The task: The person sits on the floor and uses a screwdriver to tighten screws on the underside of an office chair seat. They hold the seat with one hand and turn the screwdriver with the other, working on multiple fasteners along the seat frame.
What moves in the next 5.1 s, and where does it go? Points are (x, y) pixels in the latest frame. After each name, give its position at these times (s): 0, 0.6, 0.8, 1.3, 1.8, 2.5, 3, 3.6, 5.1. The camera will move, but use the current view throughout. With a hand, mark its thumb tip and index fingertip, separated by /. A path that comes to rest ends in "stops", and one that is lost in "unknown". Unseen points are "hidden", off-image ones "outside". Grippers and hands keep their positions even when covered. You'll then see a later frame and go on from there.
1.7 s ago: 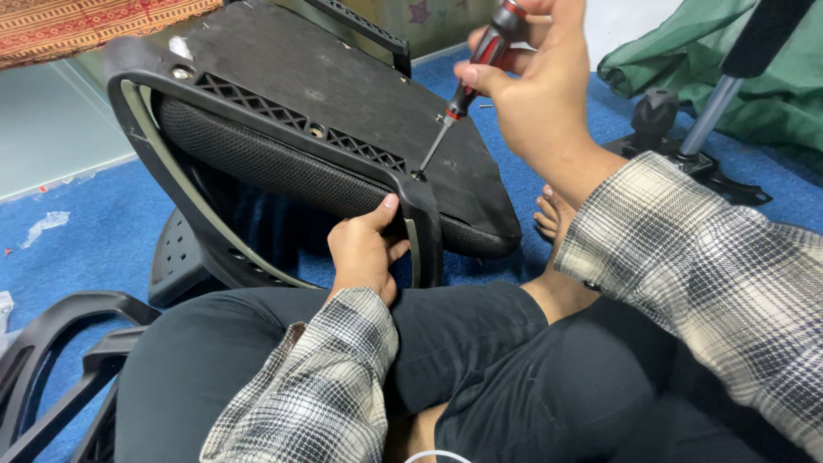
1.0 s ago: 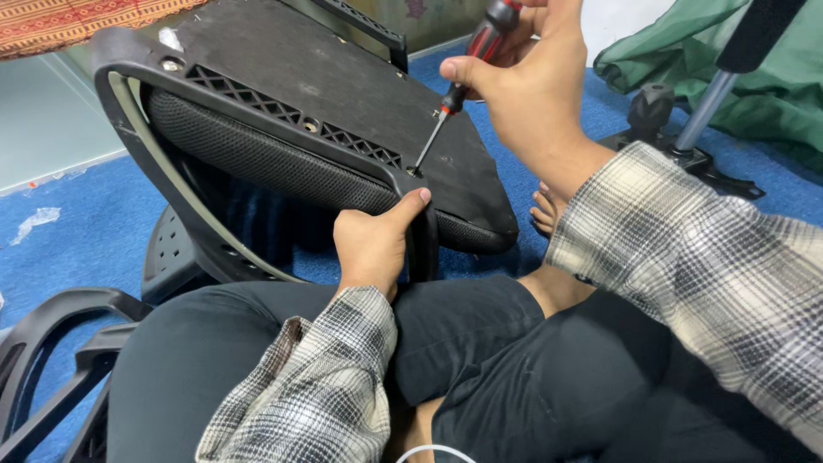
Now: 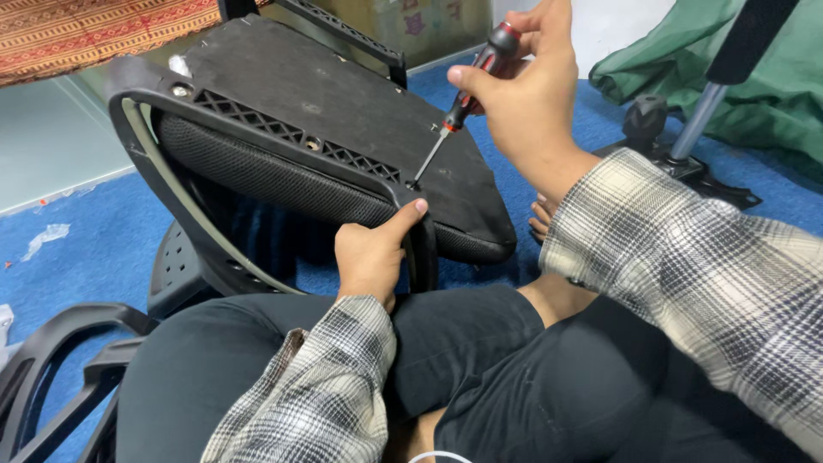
red and black screwdriver: (467, 99) (466, 97) (470, 91) (465, 84) (478, 92) (484, 90) (479, 79) (475, 82) (481, 88)
black office chair seat with armrests: (318, 148) (319, 146) (323, 142) (329, 142) (327, 139) (340, 135) (340, 133) (336, 135) (339, 139)
left hand: (421, 205)/(410, 228) (392, 192)/(403, 208) (370, 187)/(388, 187) (378, 189)/(390, 187) (379, 190)/(395, 187) (404, 192)/(396, 181) (399, 192)/(398, 181) (412, 205)/(402, 190) (413, 213)/(402, 197)
right hand: (461, 72)/(515, 25) (457, 73)/(510, 24) (460, 70)/(507, 18) (456, 78)/(498, 18) (478, 64)/(529, 21) (490, 58)/(505, 41) (467, 57)/(519, 7) (483, 41)/(521, 4) (472, 63)/(523, 17)

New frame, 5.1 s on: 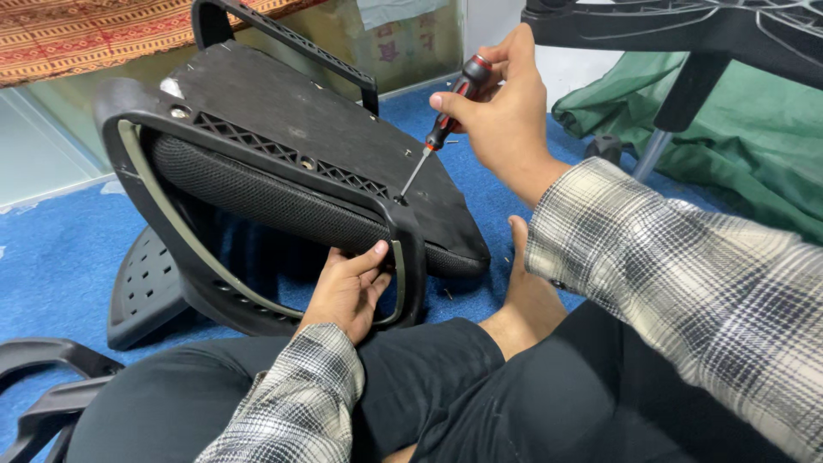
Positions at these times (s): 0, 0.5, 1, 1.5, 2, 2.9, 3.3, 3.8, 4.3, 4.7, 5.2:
red and black screwdriver: (446, 123) (439, 120) (441, 118) (443, 119) (519, 181) (518, 293) (489, 307) (493, 306) (488, 304) (434, 248) (426, 151)
black office chair seat with armrests: (304, 168) (304, 169) (306, 167) (304, 167) (295, 168) (301, 166) (251, 167) (210, 172) (225, 177) (234, 177) (270, 179)
left hand: (380, 245)/(369, 227) (382, 247)/(369, 227) (385, 246)/(371, 227) (386, 246)/(370, 224) (378, 221)/(366, 211) (420, 239)/(379, 225) (341, 217)/(280, 251) (294, 220)/(209, 262) (308, 226)/(222, 235) (315, 232)/(271, 227) (360, 239)/(327, 223)
right hand: (438, 100)/(486, 60) (426, 94)/(478, 51) (430, 99)/(474, 54) (427, 90)/(480, 55) (547, 129)/(537, 135) (468, 243)/(521, 215) (427, 271)/(445, 288) (455, 284)/(460, 294) (455, 276)/(454, 283) (447, 224)/(457, 214) (431, 148)/(476, 107)

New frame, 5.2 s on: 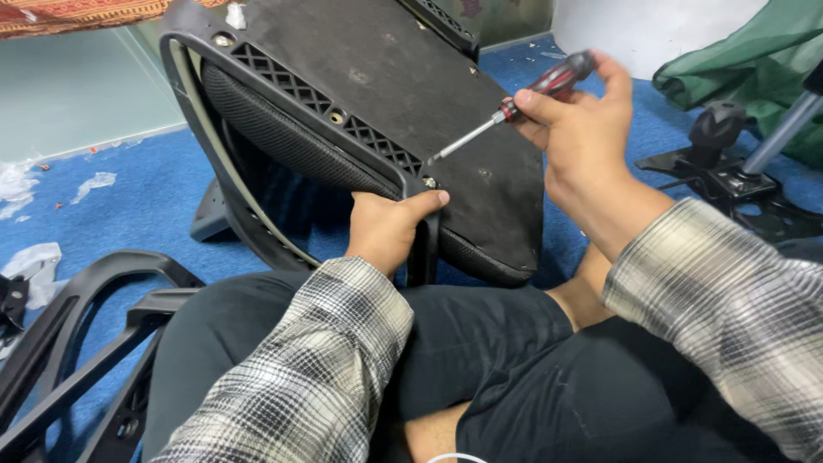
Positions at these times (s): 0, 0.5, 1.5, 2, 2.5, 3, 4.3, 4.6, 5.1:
left hand: (440, 192)/(405, 175) (435, 182)/(391, 174) (436, 185)/(385, 174) (434, 181)/(386, 183) (435, 181)/(384, 177) (435, 179)/(379, 185) (431, 182)/(381, 183) (432, 182)/(370, 176) (432, 182)/(373, 178)
right hand: (525, 102)/(582, 57) (514, 89)/(590, 13) (520, 117)/(609, 40) (525, 118)/(613, 44) (522, 111)/(613, 41) (521, 120)/(604, 47) (496, 105)/(575, 47) (504, 86)/(581, 45) (512, 73)/(577, 39)

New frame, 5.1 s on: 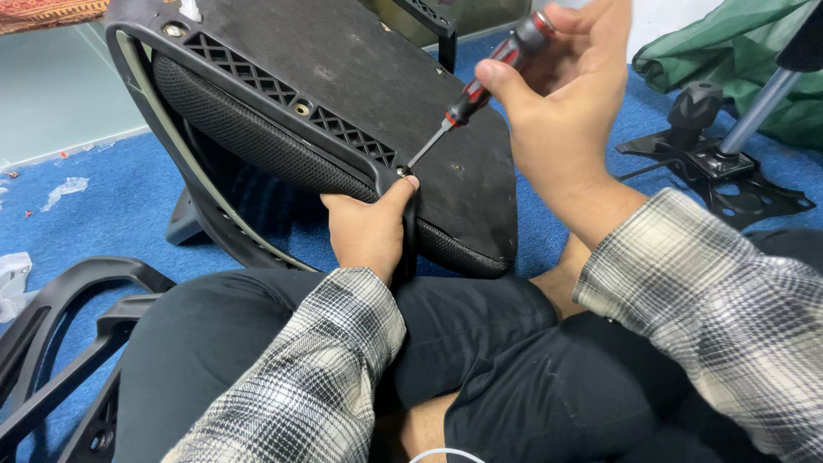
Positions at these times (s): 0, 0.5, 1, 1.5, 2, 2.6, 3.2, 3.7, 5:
red and black screwdriver: (478, 90) (473, 90) (479, 90) (472, 89) (472, 93) (473, 90) (481, 91) (482, 96) (506, 88)
black office chair seat with armrests: (320, 113) (320, 115) (320, 113) (317, 113) (322, 114) (321, 113) (320, 111) (319, 114) (337, 120)
left hand: (411, 180)/(350, 177) (409, 181)/(345, 178) (410, 180)/(351, 179) (406, 178)/(355, 177) (410, 182)/(360, 176) (410, 183)/(361, 176) (410, 184)/(360, 176) (410, 181)/(351, 173) (445, 196)/(390, 166)
right hand: (486, 66)/(550, 29) (485, 71)/(534, 28) (471, 60)/(529, 27) (470, 68)/(527, 25) (491, 59)/(534, 21) (490, 55)/(538, 23) (483, 49)/(550, 18) (492, 61)/(553, 26) (507, 79)/(568, 4)

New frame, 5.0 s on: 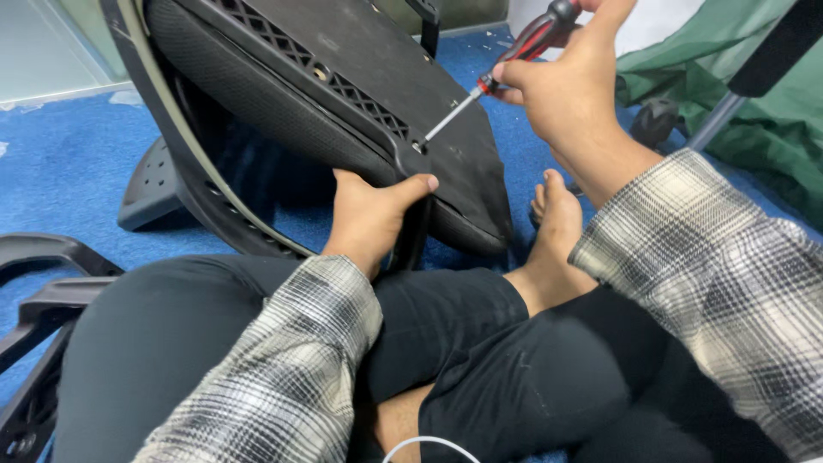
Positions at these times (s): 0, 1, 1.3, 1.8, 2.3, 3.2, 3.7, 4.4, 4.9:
red and black screwdriver: (502, 72) (537, 119) (515, 178) (498, 179) (513, 155) (504, 139) (493, 151) stops
left hand: (431, 179)/(372, 143) (442, 180)/(369, 179) (402, 168)/(379, 156) (406, 162)/(377, 159) (396, 147)/(364, 150) (400, 137)/(382, 131) (390, 139)/(374, 141) (390, 141)/(369, 144) (388, 140)/(367, 154)
right hand: (504, 62)/outside (565, 71)/(579, 68) (454, 138)/(466, 158) (446, 125)/(453, 136) (458, 105)/(461, 114) (445, 119)/(454, 113) (438, 123)/(448, 118) (438, 124)/(440, 115) (439, 111)/(450, 112)

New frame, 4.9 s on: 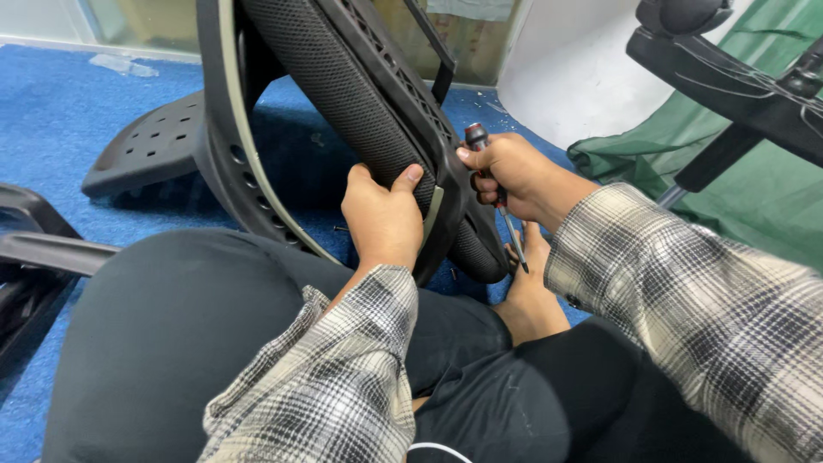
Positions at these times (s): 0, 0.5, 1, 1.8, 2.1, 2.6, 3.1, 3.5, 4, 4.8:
red and black screwdriver: (500, 199) (499, 196) (500, 190) (491, 206) (487, 211) (524, 169) (540, 143) (540, 139) (536, 120) (538, 133)
left hand: (416, 166)/(390, 173) (415, 170)/(386, 180) (419, 162)/(387, 169) (466, 179)/(385, 189) (469, 195)/(385, 191) (461, 192)/(381, 183) stops
right hand: (458, 152)/(467, 155) (457, 155)/(461, 155) (459, 152)/(458, 149) (453, 166)/(453, 159) (448, 177)/(447, 169) (558, 123)/(543, 145) (554, 134)/(613, 121) (537, 134)/(621, 96) (536, 104)/(615, 67) (550, 104)/(617, 100)

